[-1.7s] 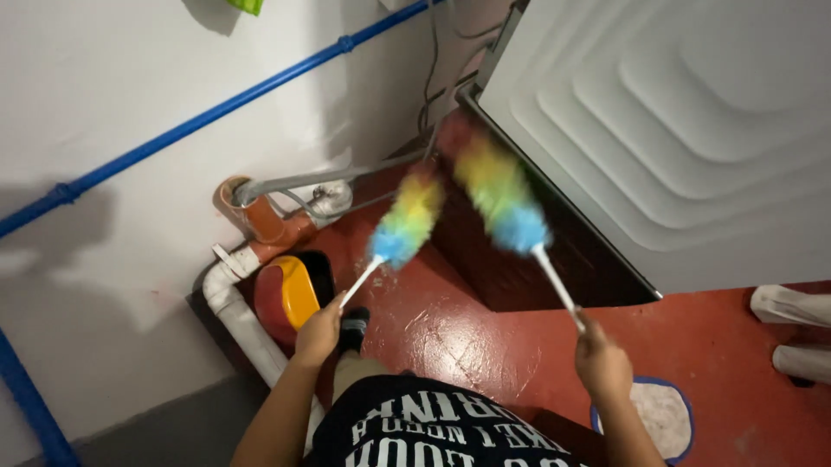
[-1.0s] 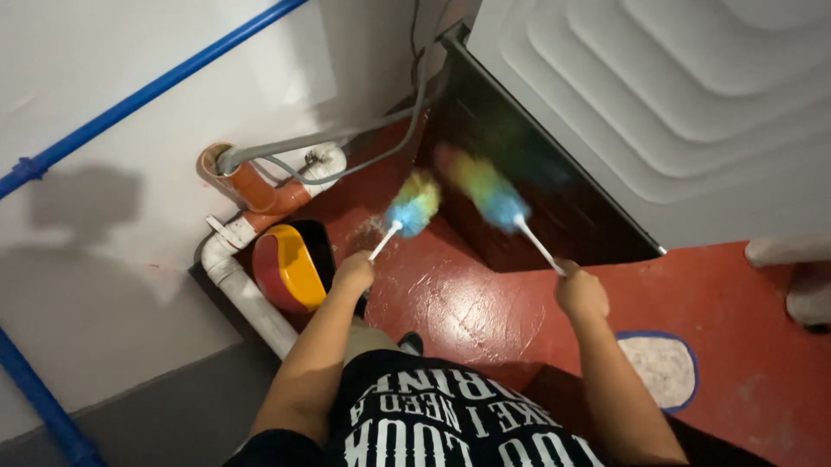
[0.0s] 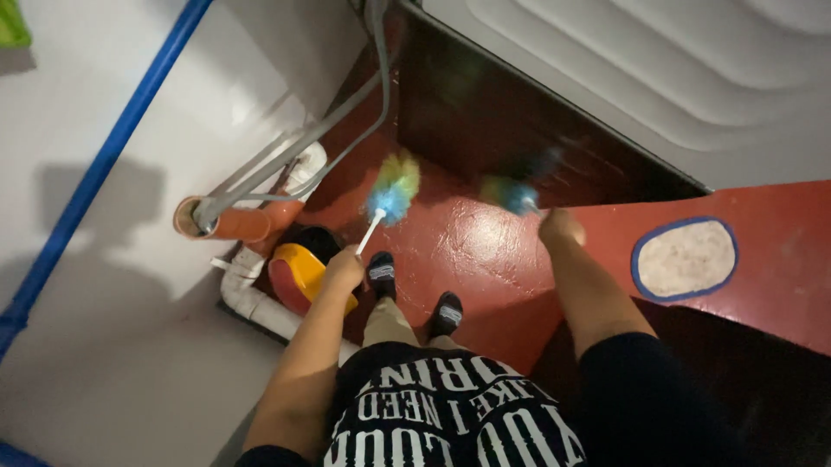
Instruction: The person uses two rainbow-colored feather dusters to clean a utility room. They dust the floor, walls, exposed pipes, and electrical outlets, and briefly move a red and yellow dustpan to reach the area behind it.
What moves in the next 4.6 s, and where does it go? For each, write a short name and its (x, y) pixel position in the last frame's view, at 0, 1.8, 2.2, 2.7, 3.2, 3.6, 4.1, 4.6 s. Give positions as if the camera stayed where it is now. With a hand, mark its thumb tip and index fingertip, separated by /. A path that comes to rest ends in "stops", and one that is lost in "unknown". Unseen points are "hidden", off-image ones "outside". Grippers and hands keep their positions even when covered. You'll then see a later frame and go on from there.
rainbow feather duster: (390, 198) (375, 188) (395, 180) (424, 171) (375, 149) outside hidden hidden
rainbow feather duster: (514, 196) (438, 172) (497, 203) (522, 172) hidden outside hidden hidden
left hand: (360, 254)/(360, 249) (346, 244)/(346, 240) (364, 237)/(364, 233) (384, 246)/(387, 236) (306, 315)/(306, 277) (286, 338)/(249, 270) outside outside
right hand: (550, 221)/(555, 224) (453, 226)/(453, 220) (506, 255)/(508, 247) (624, 285)/(625, 266) outside outside outside outside

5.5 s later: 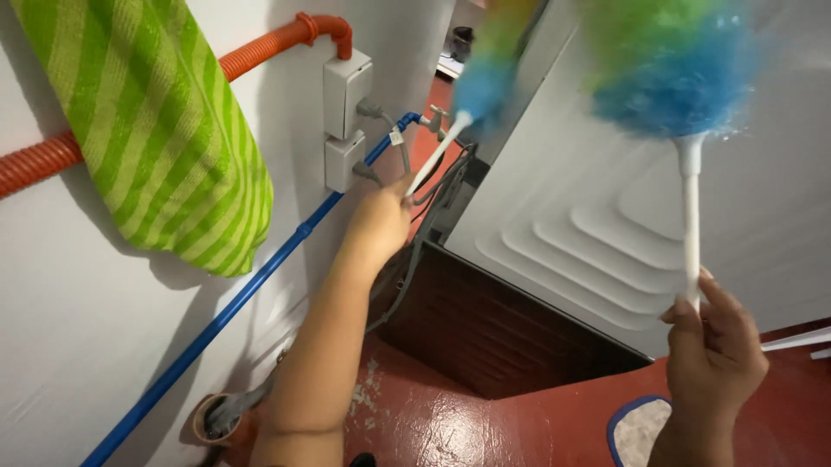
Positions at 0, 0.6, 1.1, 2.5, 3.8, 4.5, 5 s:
rainbow feather duster: (484, 86) (447, 161) (430, 107) (285, 322) outside outside outside
rainbow feather duster: (673, 71) (620, 95) (525, 112) (435, 219) outside (352, 334) outside
left hand: (396, 207)/(414, 180) (381, 239)/(394, 234) (422, 183)/(432, 182) outside outside outside outside
right hand: (685, 303)/(702, 281) (651, 307)/(669, 285) (584, 308)/(590, 274) (559, 326)/(551, 305) (454, 460)/(434, 456) (443, 420)/(432, 398) outside

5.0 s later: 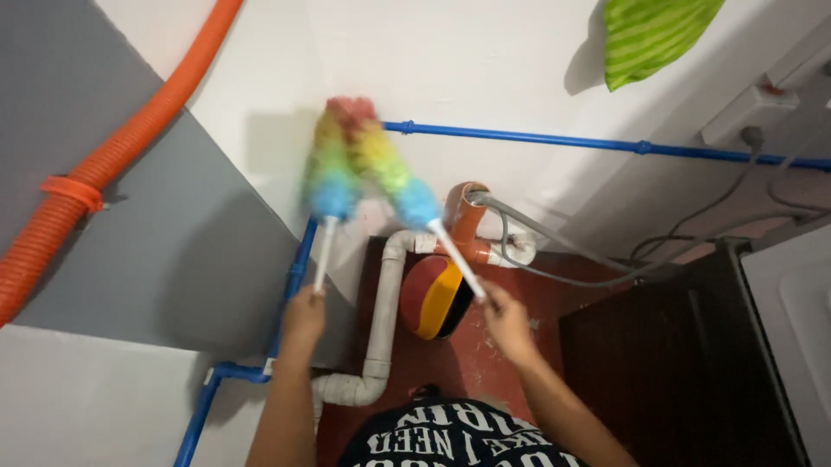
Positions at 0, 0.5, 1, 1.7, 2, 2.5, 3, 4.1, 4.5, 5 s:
rainbow feather duster: (334, 185) (402, 101) (378, 55) (434, 75) (316, 15) (304, 89) (246, 139) (564, 60) (587, 46) (517, 43)
rainbow feather duster: (408, 195) (574, 92) (610, 68) (597, 75) (585, 71) (393, 102) (378, 135) (793, 120) (674, 105) outside
left hand: (321, 295)/(324, 292) (365, 272)/(364, 259) (375, 239)/(376, 219) (410, 254)/(407, 235) (358, 190)/(353, 175) (350, 292)/(342, 272) (311, 351)/(299, 334) (483, 214)/(480, 197) (497, 215)/(497, 195) (487, 212)/(483, 196)
right hand: (483, 304)/(479, 285) (636, 270)/(639, 244) (632, 250)/(636, 230) (618, 250)/(619, 225) (619, 247)/(620, 221) (513, 219)/(501, 195) (514, 244)/(504, 228) (707, 306)/(731, 284) (673, 292)/(687, 270) (726, 283)/(742, 259)

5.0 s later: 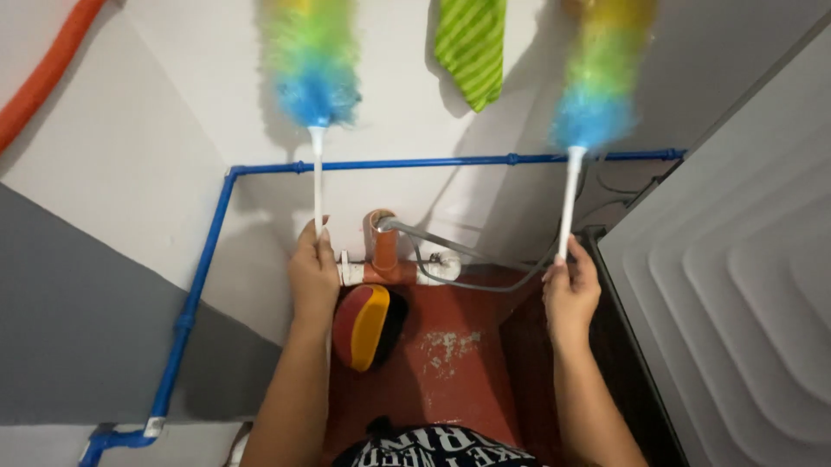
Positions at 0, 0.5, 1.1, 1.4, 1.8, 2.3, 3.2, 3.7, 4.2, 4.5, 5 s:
rainbow feather duster: (316, 83) (301, 163) (282, 240) (298, 248) (302, 266) (339, 258) (336, 262) (312, 281) (272, 295) (267, 305) (262, 327)
rainbow feather duster: (596, 106) (472, 184) (412, 224) (413, 234) (423, 240) (441, 262) (466, 281) (468, 281) (333, 277) (358, 285) (360, 271)
left hand: (324, 233)/(325, 219) (304, 293)/(301, 286) (292, 351)/(289, 347) (306, 350)/(302, 346) (297, 371)/(294, 365) (309, 355)/(307, 345) (313, 348)/(314, 342) (298, 367)/(300, 363) (275, 385)/(276, 379) (267, 400)/(271, 391) (260, 420)/(262, 413)
right hand: (556, 265)/(563, 242) (524, 309)/(523, 288) (478, 322)/(475, 306) (473, 321)/(468, 307) (461, 329)/(460, 317) (457, 357)/(458, 343) (468, 361)/(469, 351) (467, 365)/(470, 354) (397, 354)/(391, 340) (380, 335)/(380, 318) (382, 325)/(381, 316)

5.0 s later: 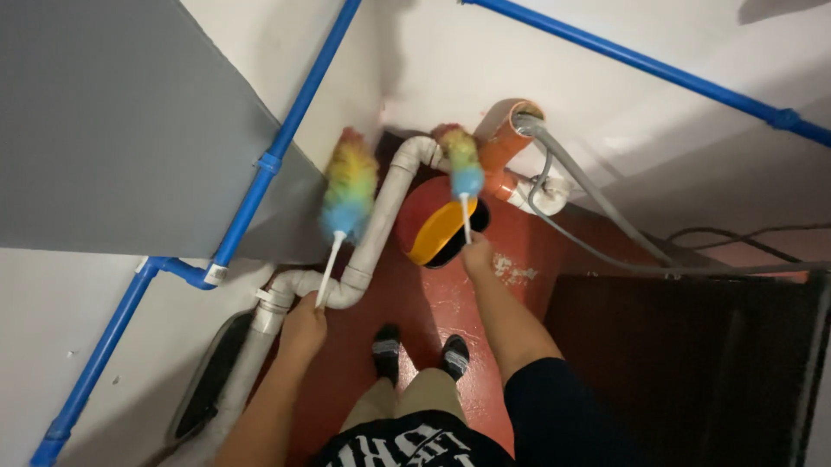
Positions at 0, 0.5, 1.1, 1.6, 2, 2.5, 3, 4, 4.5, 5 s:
rainbow feather duster: (347, 204) (358, 205) (345, 206) (330, 222) (327, 230) (354, 232) (383, 182) (372, 193) (383, 193) (389, 192)
rainbow feather duster: (465, 173) (443, 159) (434, 185) (407, 215) (424, 221) (458, 237) (433, 184) (376, 195) (386, 195) (392, 195)
small black bin with red and yellow lid: (440, 222) (440, 222) (440, 222) (440, 222) (440, 222) (440, 222) (440, 222) (439, 211) (448, 217) (458, 227)
left hand: (319, 307)/(320, 296) (333, 303)/(336, 291) (308, 306)/(308, 288) (293, 320)/(292, 302) (289, 327)/(289, 311) (319, 315)/(316, 310) (397, 271)/(392, 271) (378, 247)/(376, 246) (383, 242)/(383, 244) (395, 237)/(393, 242)
right hand: (463, 244)/(464, 233) (452, 236)/(454, 223) (464, 255)/(461, 241) (460, 283)/(449, 267) (486, 282)/(477, 267) (519, 325)/(520, 307) (434, 319)/(440, 306) (468, 204)/(458, 210) (489, 218)/(480, 215) (496, 228)/(492, 230)

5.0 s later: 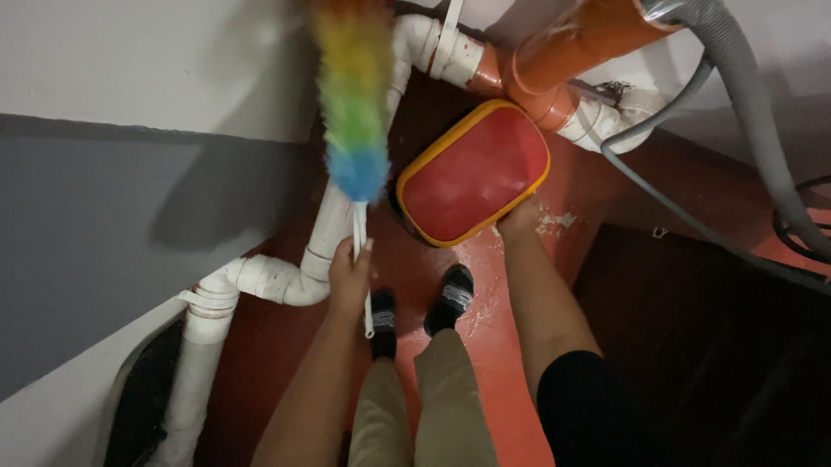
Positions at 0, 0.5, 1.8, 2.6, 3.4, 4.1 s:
rainbow feather duster: (355, 153) (378, 123) (366, 120) (361, 128) (363, 133) (351, 150)
rainbow feather duster: (360, 157) (384, 127) (372, 124) (367, 132) (369, 137) (356, 154)
small black bin with red and yellow lid: (473, 174) (477, 184) (460, 177) (462, 180) (460, 174) (436, 162)
left hand: (370, 239)/(369, 241) (411, 215)/(406, 207) (372, 197)/(383, 199) (379, 210)/(378, 206) (382, 214)/(380, 212) (377, 230)/(374, 222)
right hand: (531, 178)/(523, 178) (545, 174)/(538, 185) (478, 190)/(527, 196) (512, 190)/(526, 199) (517, 184)/(486, 175) (484, 146)/(459, 147)

